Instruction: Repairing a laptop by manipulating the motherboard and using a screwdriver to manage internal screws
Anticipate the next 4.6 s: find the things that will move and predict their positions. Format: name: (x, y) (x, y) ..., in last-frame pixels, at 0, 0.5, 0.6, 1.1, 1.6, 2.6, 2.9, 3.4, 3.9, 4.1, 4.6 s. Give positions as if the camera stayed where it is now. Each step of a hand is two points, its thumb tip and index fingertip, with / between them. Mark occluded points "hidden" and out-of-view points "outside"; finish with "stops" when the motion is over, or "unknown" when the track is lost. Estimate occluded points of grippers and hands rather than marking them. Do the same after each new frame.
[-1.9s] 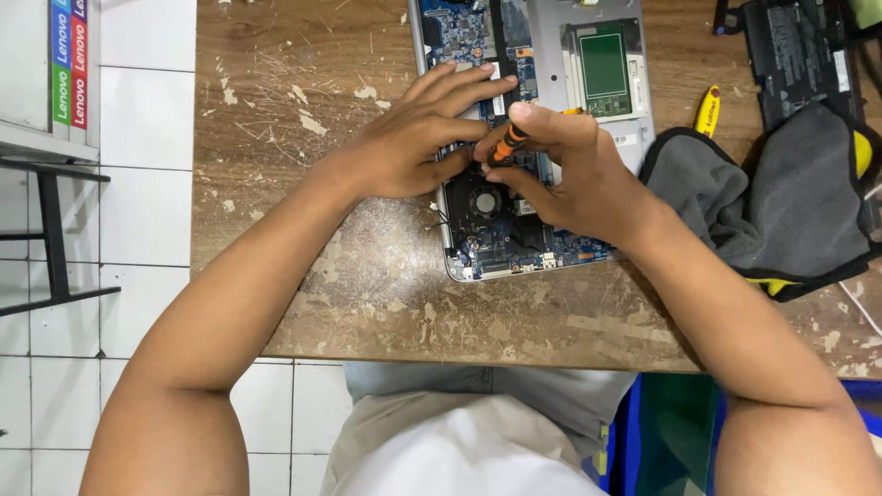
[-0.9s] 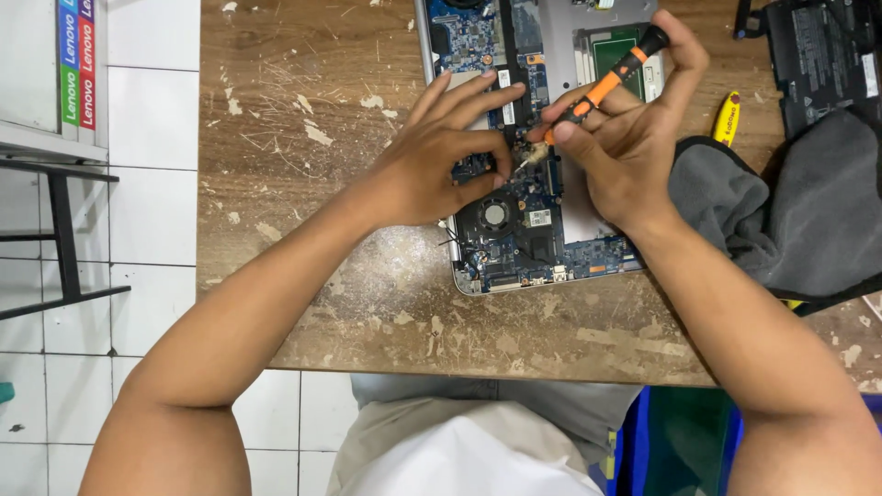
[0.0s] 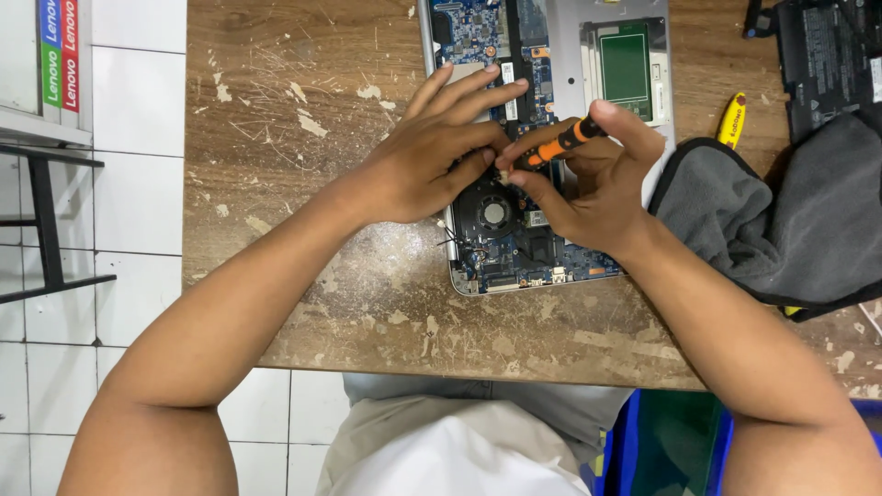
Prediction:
orange and black screwdriver: (554, 147) (533, 158) (532, 159) (527, 162) (534, 146) (541, 148) (533, 153) (537, 159) (545, 155) (547, 152) (533, 152)
left hand: (492, 162)/(501, 164) (483, 182)/(496, 167) (485, 182)/(499, 166) (483, 187)/(495, 167) (483, 188)/(511, 153) (499, 151)/(526, 123) (514, 142)/(524, 122) (496, 117)/(519, 114) (490, 128)/(531, 108) (494, 134)/(515, 101) (493, 132)/(516, 107)
right hand: (516, 179)/(599, 114) (512, 180)/(562, 134) (510, 184)/(557, 124) (506, 189)/(544, 128) (499, 180)/(560, 113) (521, 173)/(576, 103) (512, 176)/(563, 123) (518, 184)/(565, 134) (531, 175)/(580, 116) (530, 174)/(581, 112) (510, 179)/(564, 122)

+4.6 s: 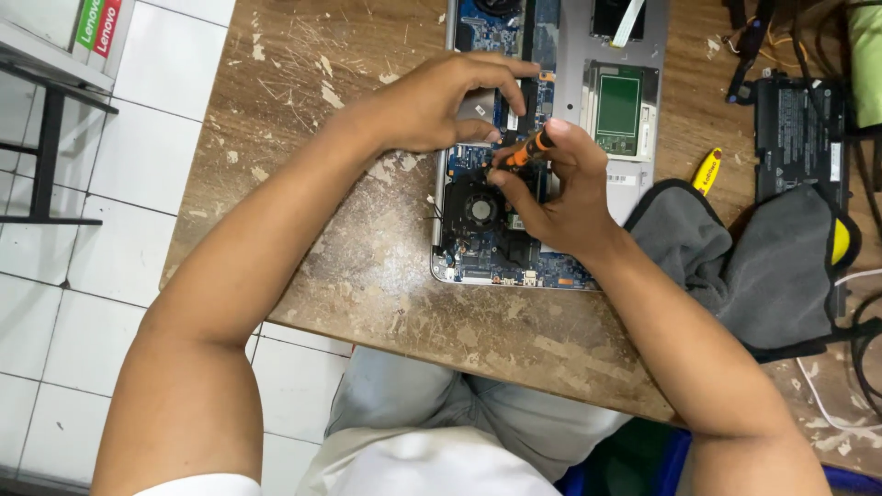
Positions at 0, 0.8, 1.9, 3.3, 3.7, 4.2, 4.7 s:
orange and black screwdriver: (522, 154) (522, 164) (512, 134) (532, 129) (526, 120) (535, 123) (524, 131)
left hand: (493, 138)/(516, 118) (495, 146)/(521, 132) (488, 86)/(514, 42) (540, 124)/(560, 111) (532, 120)/(543, 108) (527, 111)/(550, 104) (550, 146)/(553, 106)
right hand: (499, 178)/(552, 129) (499, 186)/(549, 129) (493, 161)/(534, 105) (518, 156)/(522, 167) (505, 151)/(503, 141) (506, 146)/(528, 161) (510, 138)/(521, 131)

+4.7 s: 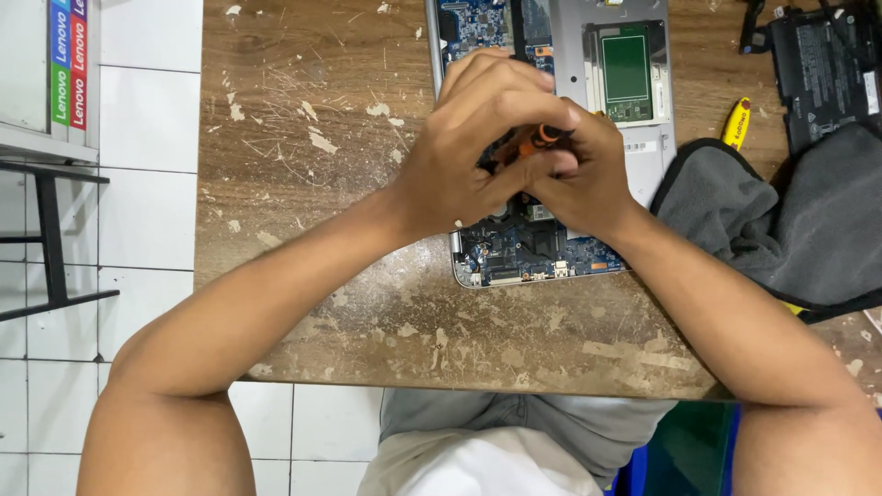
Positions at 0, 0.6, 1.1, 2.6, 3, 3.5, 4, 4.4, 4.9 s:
orange and black screwdriver: (533, 142) (538, 120) (537, 141) (540, 119) (536, 121) (536, 147) (540, 150) (540, 134) (550, 141)
left hand: (570, 160)/(566, 117) (538, 127)/(562, 103) (572, 164)/(562, 125) (541, 126)/(563, 94) (541, 129)/(560, 106) (567, 170)/(565, 128) (573, 163)/(562, 142) (550, 136)/(575, 104) (552, 141)/(576, 121)
right hand: (516, 147)/(526, 137) (516, 152)/(522, 149) (515, 150)/(535, 151) (522, 148)/(505, 138) (516, 153)/(509, 136) (511, 152)/(523, 144) (517, 154)/(539, 159) (525, 156)/(537, 156) (518, 141)/(533, 128)

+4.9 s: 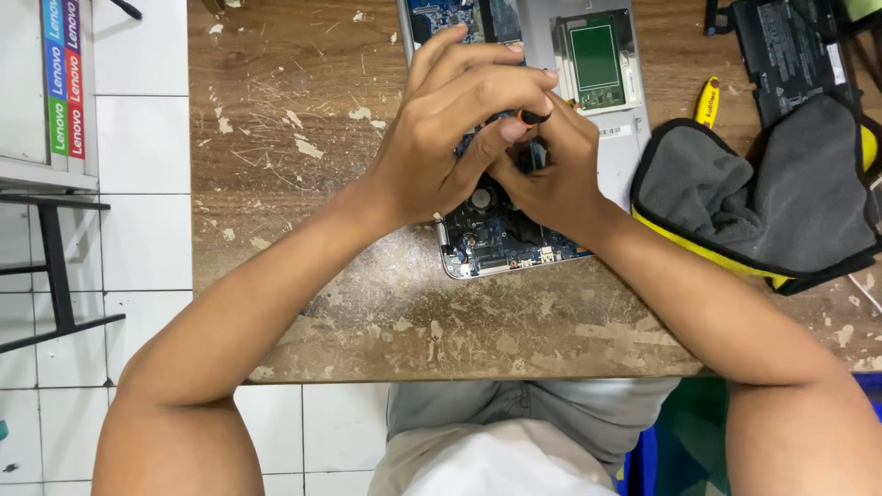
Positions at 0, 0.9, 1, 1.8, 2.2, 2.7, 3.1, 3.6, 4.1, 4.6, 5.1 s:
orange and black screwdriver: (521, 127) (501, 136) (501, 132) (510, 115) (529, 115) (515, 113) (507, 121) (503, 127) (505, 133) (488, 134) (484, 135)
thin black antenna wires: hidden hidden hidden hidden hidden (444, 231) (462, 233) (445, 236) (394, 243) (381, 233) (378, 233)
left hand: (518, 123)/(542, 104) (521, 148)/(504, 123) (508, 130)/(509, 117) (498, 128)/(515, 113) (492, 134)/(503, 80) (472, 202)/(495, 217) (467, 247)/(422, 268) (436, 259)/(421, 268) (440, 258)/(419, 267) (452, 201)/(422, 240) (446, 191)/(405, 236)
right hand: (493, 130)/(507, 116) (491, 153)/(489, 141) (492, 154)/(469, 136) (490, 154)/(482, 137) (498, 146)/(507, 117) (499, 133)/(493, 119) (487, 145)/(487, 122) (475, 150)/(481, 134) (454, 158)/(483, 135) (464, 165)/(509, 99) (457, 167)/(501, 105)

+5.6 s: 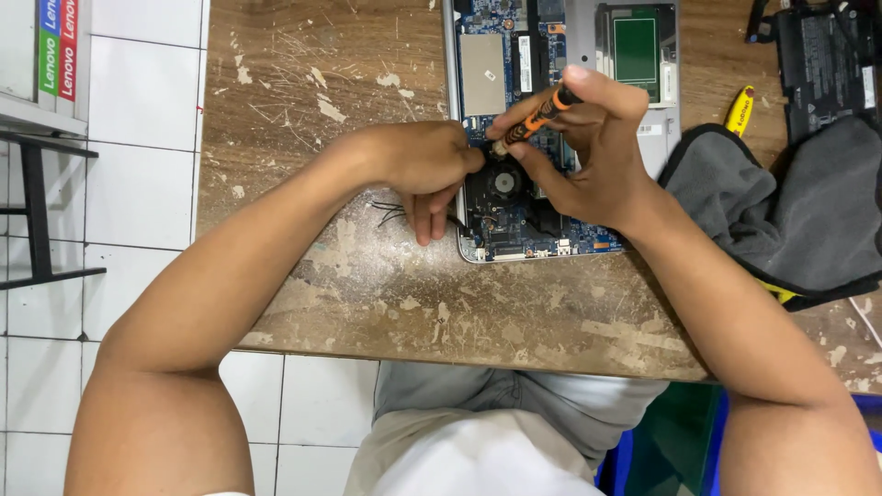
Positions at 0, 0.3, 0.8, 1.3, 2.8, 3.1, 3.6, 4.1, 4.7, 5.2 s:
orange and black screwdriver: (533, 123) (540, 129) (596, 118) (567, 124) stops
left hand: (480, 160)/(434, 211) (482, 155)/(434, 210) (500, 154)/(442, 211) (492, 156)/(436, 210) (489, 156)/(436, 216) (489, 158)/(438, 215) (498, 176)/(443, 221) (495, 147)/(439, 213) (504, 167)/(445, 219) (488, 168)/(454, 209)
right hand: (516, 145)/(569, 83) (507, 156)/(588, 100) (561, 139)/(658, 74) (549, 151)/(608, 85) (540, 154)/(614, 84) (526, 164)/(625, 82) (532, 162)/(606, 89) (539, 151)/(608, 73) (538, 155)/(601, 84) (531, 150)/(610, 88)

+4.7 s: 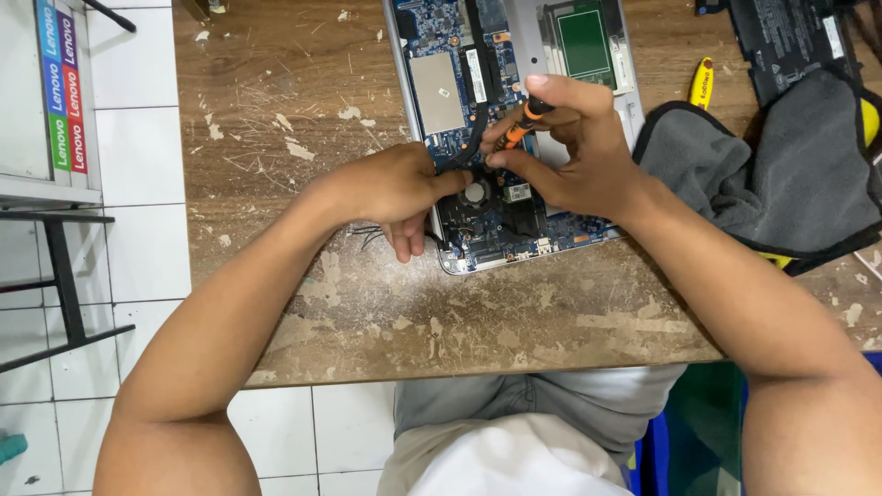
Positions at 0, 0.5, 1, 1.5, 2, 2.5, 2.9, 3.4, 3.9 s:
orange and black screwdriver: (517, 132) (521, 130) (532, 125) (532, 133) (520, 134) (516, 138) (514, 138) (514, 140) (534, 126)
left hand: (471, 177)/(420, 236) (457, 181)/(431, 225) (463, 162)/(470, 136) (467, 188)/(487, 149) (489, 231)/(483, 164) (468, 263)/(483, 168) (463, 261)/(482, 168) (463, 261)/(485, 170) (463, 256)/(490, 177)
right hand: (499, 162)/(535, 88) (493, 158)/(547, 90) (501, 158)/(565, 81) (508, 160)/(563, 88) (510, 162)/(541, 93) (508, 164)/(534, 97) (506, 163)/(527, 96) (506, 165)/(530, 101) (507, 154)/(563, 78)

